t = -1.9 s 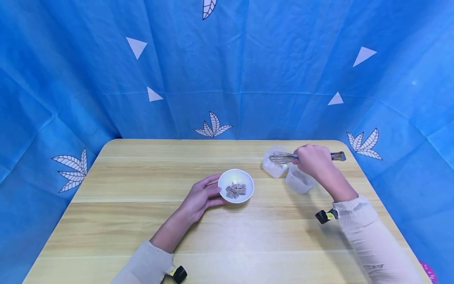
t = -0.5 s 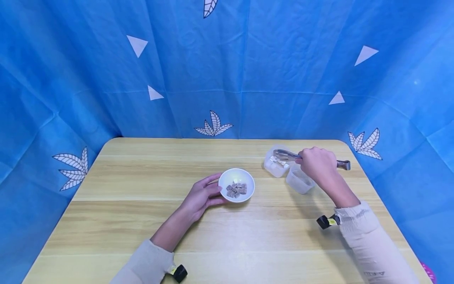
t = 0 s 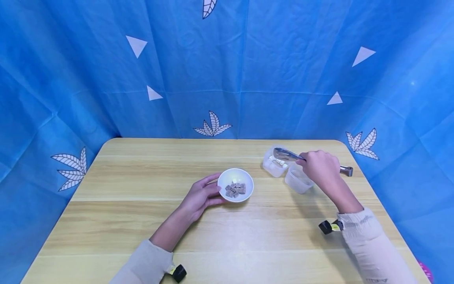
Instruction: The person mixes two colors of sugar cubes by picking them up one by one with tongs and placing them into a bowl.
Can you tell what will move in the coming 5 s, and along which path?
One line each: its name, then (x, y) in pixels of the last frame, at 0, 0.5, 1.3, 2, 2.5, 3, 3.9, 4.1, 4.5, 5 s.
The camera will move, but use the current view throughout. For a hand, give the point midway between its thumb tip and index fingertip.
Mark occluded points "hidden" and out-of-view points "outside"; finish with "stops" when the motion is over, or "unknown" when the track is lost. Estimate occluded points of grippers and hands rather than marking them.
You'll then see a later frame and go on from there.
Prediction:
metal tongs: (313, 163) (316, 164) (311, 167) (300, 175) (289, 180) (293, 179) (313, 163) stops
white sugar cube: hidden hidden hidden (255, 165) (247, 173) (234, 185) stops
right hand: (298, 164) (299, 160) (296, 162) (284, 171) (274, 178) (278, 176) (297, 161) stops

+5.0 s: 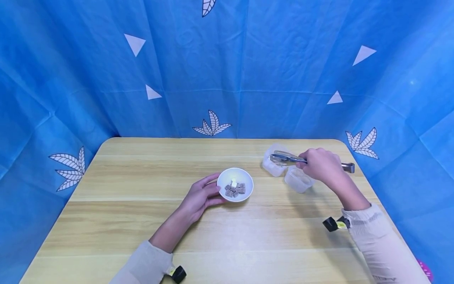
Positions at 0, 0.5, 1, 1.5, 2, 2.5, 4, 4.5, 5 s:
metal tongs: (312, 163) (307, 158) (303, 158) (303, 158) (306, 161) (311, 162) (314, 165) (304, 170) (293, 174)
white sugar cube: hidden hidden hidden hidden hidden hidden (271, 150) (261, 158) (250, 166)
right hand: (296, 162) (294, 163) (291, 162) (293, 162) (293, 165) (297, 166) (299, 160) (288, 168) (277, 173)

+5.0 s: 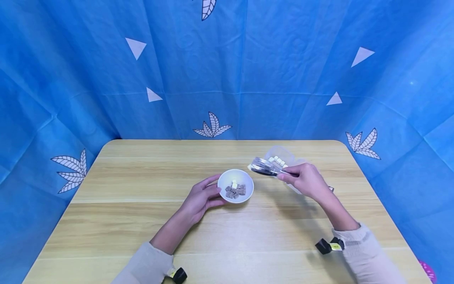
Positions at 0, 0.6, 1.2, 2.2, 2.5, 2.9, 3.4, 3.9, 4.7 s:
metal tongs: (293, 175) (290, 178) (306, 162) (317, 153) (313, 154) (305, 153) (297, 151) (290, 147) (293, 150)
white sugar cube: (250, 167) (238, 182) stops
right hand: (277, 174) (273, 177) (292, 159) (301, 153) (301, 154) (291, 156) (288, 155) (282, 153) (282, 154)

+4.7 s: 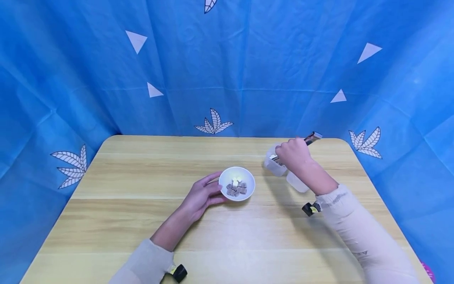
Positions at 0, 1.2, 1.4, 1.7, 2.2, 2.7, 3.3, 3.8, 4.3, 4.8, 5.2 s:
metal tongs: (295, 148) (310, 152) (313, 152) (316, 151) (313, 154) (301, 160) (291, 168) (295, 164) (311, 155) (319, 153) (314, 155)
white sugar cube: hidden (273, 158) (274, 155) (274, 151) (267, 153) (254, 162) (247, 173) (241, 187) stops
right hand: (284, 153) (294, 154) (297, 154) (299, 153) (295, 155) (282, 162) (274, 172) (278, 166) (293, 155) (302, 154) (300, 161)

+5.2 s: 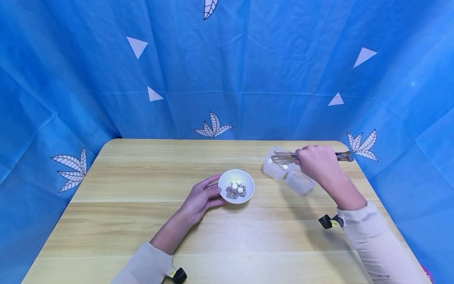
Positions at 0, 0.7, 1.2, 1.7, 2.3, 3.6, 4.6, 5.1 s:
metal tongs: (312, 157) (305, 159) (302, 157) (299, 156) (291, 152) (301, 157) (310, 158) (313, 156)
right hand: (299, 163) (293, 165) (290, 162) (288, 159) (279, 157) (290, 160) (296, 161) (295, 159)

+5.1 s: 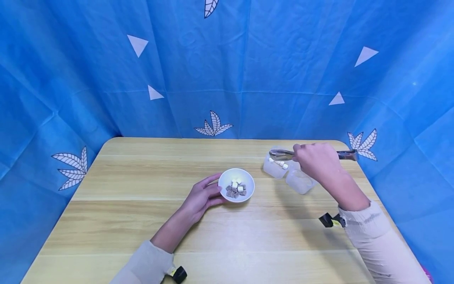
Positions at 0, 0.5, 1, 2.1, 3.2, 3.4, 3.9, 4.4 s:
metal tongs: (313, 155) (304, 158) (292, 164) (287, 171) (313, 155) (312, 154) (305, 156) (301, 158)
white sugar cube: (272, 154) (260, 158) (250, 165) (240, 185) stops
right hand: (295, 158) (285, 160) (274, 167) (271, 174) (297, 159) (297, 160) (290, 161) (287, 160)

